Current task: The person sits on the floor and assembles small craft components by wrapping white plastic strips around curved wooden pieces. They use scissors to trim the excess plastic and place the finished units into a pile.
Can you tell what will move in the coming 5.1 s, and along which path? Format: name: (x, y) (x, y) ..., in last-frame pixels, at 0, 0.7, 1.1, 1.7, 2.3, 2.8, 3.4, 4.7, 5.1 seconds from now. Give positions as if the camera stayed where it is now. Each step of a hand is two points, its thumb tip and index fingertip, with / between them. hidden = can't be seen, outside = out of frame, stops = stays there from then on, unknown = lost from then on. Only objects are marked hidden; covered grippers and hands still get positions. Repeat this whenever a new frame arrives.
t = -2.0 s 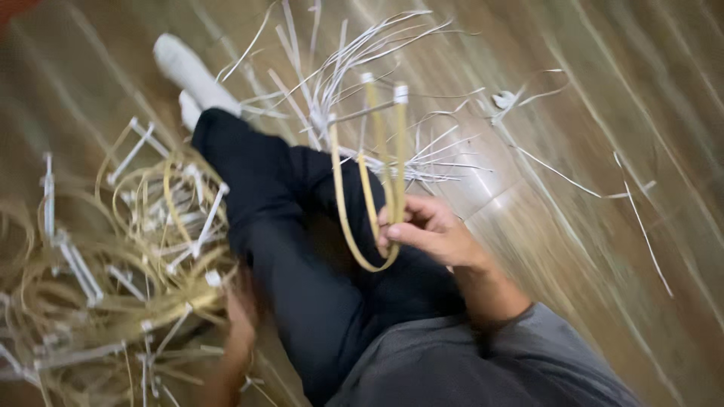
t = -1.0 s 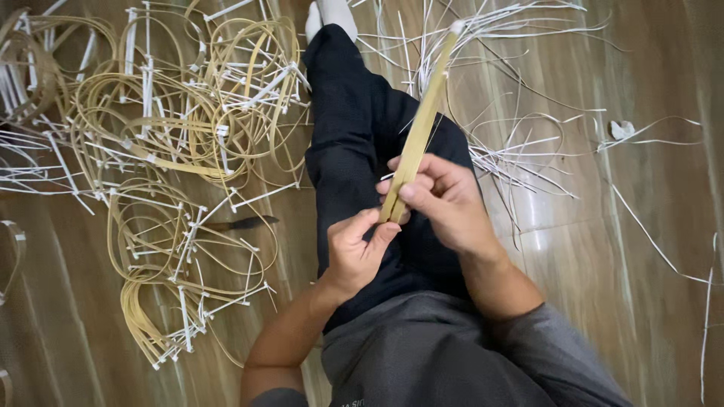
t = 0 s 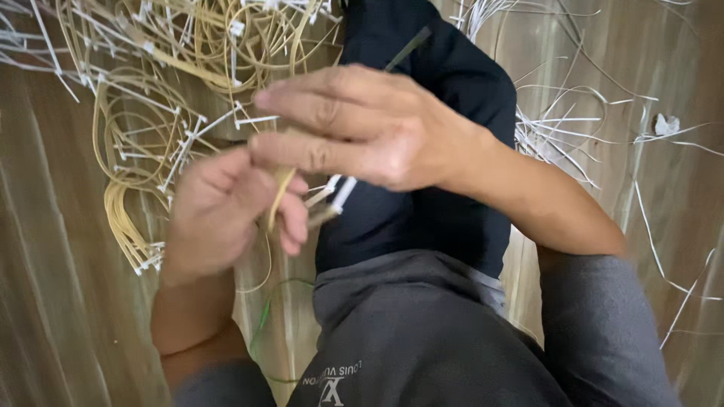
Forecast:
bunch of curved wooden loops with white crossbars: (296, 192) (273, 141) (312, 159) (304, 155) (301, 154) (300, 154) (302, 163) (298, 165) (302, 159)
left hand: (269, 176)/(300, 189) (258, 154)/(271, 165) (305, 169)/(310, 176) (298, 162)/(305, 166) (296, 159)/(303, 160) (290, 155)/(289, 155) (219, 161)/(205, 143) (277, 174)/(288, 182) (289, 171)/(296, 174)
right hand: (307, 152)/(272, 134) (287, 132)/(259, 119) (325, 158)/(306, 152) (319, 144)/(297, 140) (317, 145)/(297, 141) (316, 150)/(308, 149) (318, 151)/(311, 152) (310, 156)/(313, 153) (312, 153)/(314, 150)

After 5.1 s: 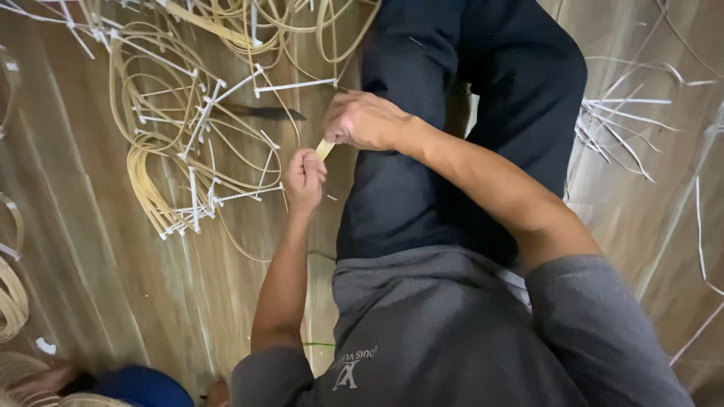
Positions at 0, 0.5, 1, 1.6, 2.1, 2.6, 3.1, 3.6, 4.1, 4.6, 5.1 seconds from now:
bunch of curved wooden loops with white crossbars: (325, 147) (327, 149) (329, 149) (330, 148) (332, 150) (331, 149) (330, 150) (331, 151) (316, 131) (323, 118) (321, 122)
left hand: (311, 157)/(318, 160) (314, 157)/(319, 168) (317, 159)/(321, 167) (321, 153)/(326, 162) (322, 155)/(327, 162) (320, 154)/(324, 164) (320, 154)/(326, 163) (320, 152)/(326, 163) (292, 159)/(300, 171) (305, 150)/(313, 162) (310, 156)/(319, 166)
right hand: (336, 143)/(339, 140) (341, 147)/(328, 138) (345, 149)/(329, 142) (343, 148)/(328, 144) (344, 150)/(330, 144) (343, 149)/(328, 143) (343, 150)/(328, 143) (342, 151)/(331, 144) (441, 55)/(440, 33) (578, 33)/(578, 30) outside

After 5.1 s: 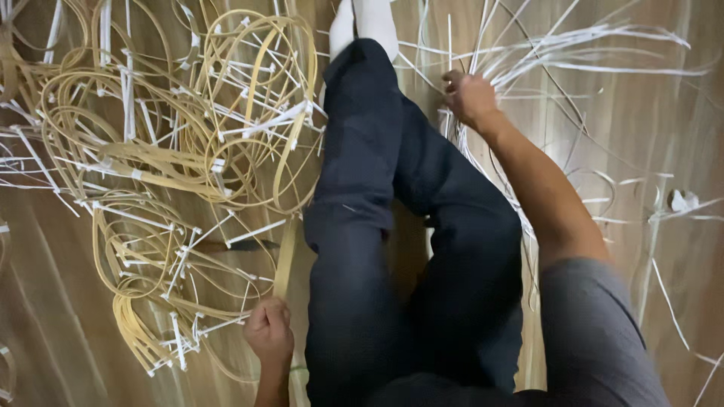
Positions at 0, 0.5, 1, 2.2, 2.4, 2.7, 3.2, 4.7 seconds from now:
bunch of curved wooden loops with white crossbars: (285, 262) (288, 262) (279, 274) (299, 266) (290, 269) (294, 261) (289, 265) (305, 266)
long white plastic strip: hidden hidden hidden hidden hidden hidden (685, 67) (445, 359)
left hand: (276, 301)/(285, 309) (277, 303)/(287, 308) (262, 320)/(276, 328) (279, 318)/(291, 324) (275, 316)/(287, 320) (275, 309)/(285, 309) (268, 312)/(282, 319) (269, 310)/(288, 318)
right hand: (441, 100)/(445, 78) (453, 114)/(459, 106) (720, 191)/(684, 200) (517, 140)/(523, 130) (489, 115)/(516, 105) (483, 113)/(490, 110) (683, 98)/(680, 111) (541, 383)/(529, 379)

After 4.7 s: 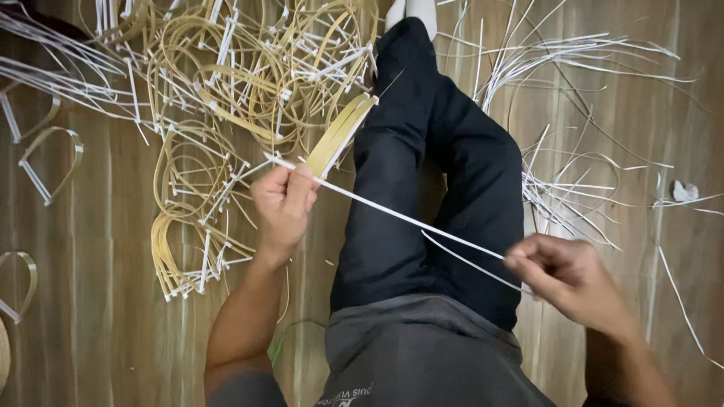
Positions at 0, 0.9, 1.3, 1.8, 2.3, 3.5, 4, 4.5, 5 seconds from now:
bunch of curved wooden loops with white crossbars: (335, 138) (399, 195) (396, 194) (395, 190) (400, 192) (400, 156) (388, 173) (386, 144) (395, 142)
long white plastic strip: (436, 230) (437, 225) (429, 242) (431, 239) (432, 237) (452, 207) (417, 151) (378, 177) (387, 173)
left hand: (304, 167)/(314, 185) (388, 207)/(378, 219) (386, 208)/(376, 212) (383, 205)/(374, 213) (382, 203)/(373, 212) (369, 162)/(377, 173) (401, 195)/(402, 194) (357, 152)/(358, 168) (369, 159)/(365, 175)
right hand: (516, 266)/(507, 267) (414, 232)/(405, 228) (397, 241)/(398, 246) (404, 228)/(402, 242) (405, 226)/(405, 243) (379, 202)/(384, 157) (408, 185)/(406, 174) (390, 212)/(387, 211) (391, 200)/(383, 200)

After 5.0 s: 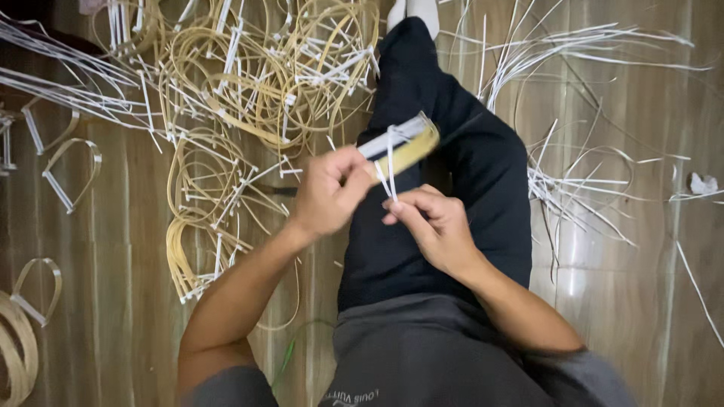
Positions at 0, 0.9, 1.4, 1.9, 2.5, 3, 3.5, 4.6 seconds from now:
bunch of curved wooden loops with white crossbars: (396, 150) (266, 103) (395, 152) (438, 215) (365, 122) (329, 106) (378, 128) (405, 158)
long white plastic strip: (390, 181) (429, 194) (460, 207) (406, 179) (398, 152) (378, 164) (394, 167) (456, 266)
left hand: (371, 168)/(369, 183) (240, 109)/(243, 121) (362, 180)/(355, 197) (381, 222)/(389, 234) (382, 206)/(383, 204) (371, 189)/(358, 192) (353, 157)/(346, 176) (390, 201)/(371, 208)
right hand: (395, 207)/(387, 207) (550, 223)/(572, 212) (374, 210)/(370, 204) (376, 162)/(369, 168) (410, 222)/(417, 178) (398, 216)/(395, 214) (400, 202)/(392, 202) (408, 218)/(403, 222)

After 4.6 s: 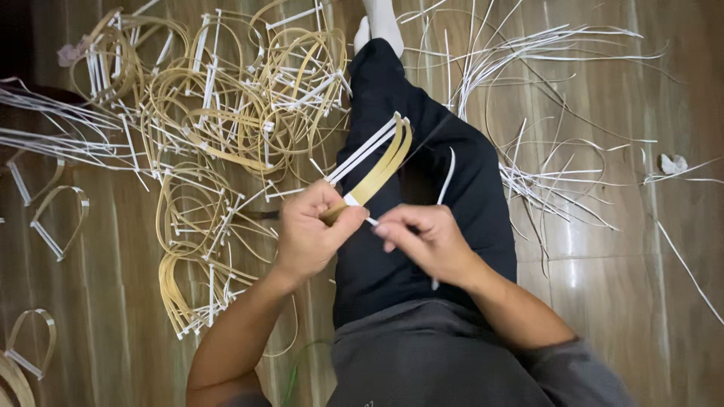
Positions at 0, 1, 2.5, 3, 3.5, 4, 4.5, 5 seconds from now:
bunch of curved wooden loops with white crossbars: (371, 167) (348, 151) (326, 130) (298, 125) (361, 165) (400, 201) (353, 155) (290, 129)
long white plastic strip: (434, 266) (353, 201) (400, 290) (385, 254) (372, 247) (342, 187) (344, 204) (324, 207)
left hand: (362, 210)/(345, 219) (381, 225)/(378, 220) (338, 208)/(332, 210) (279, 147)/(278, 168) (343, 204)/(333, 209) (354, 220)/(364, 232) (372, 226)/(378, 218) (338, 195)/(330, 199)
right hand: (385, 225)/(381, 229) (367, 228)/(369, 216) (372, 218)/(393, 244) (373, 225)/(378, 203) (361, 211)/(360, 217) (331, 169)/(328, 162) (360, 217)/(357, 191) (369, 222)/(364, 212)

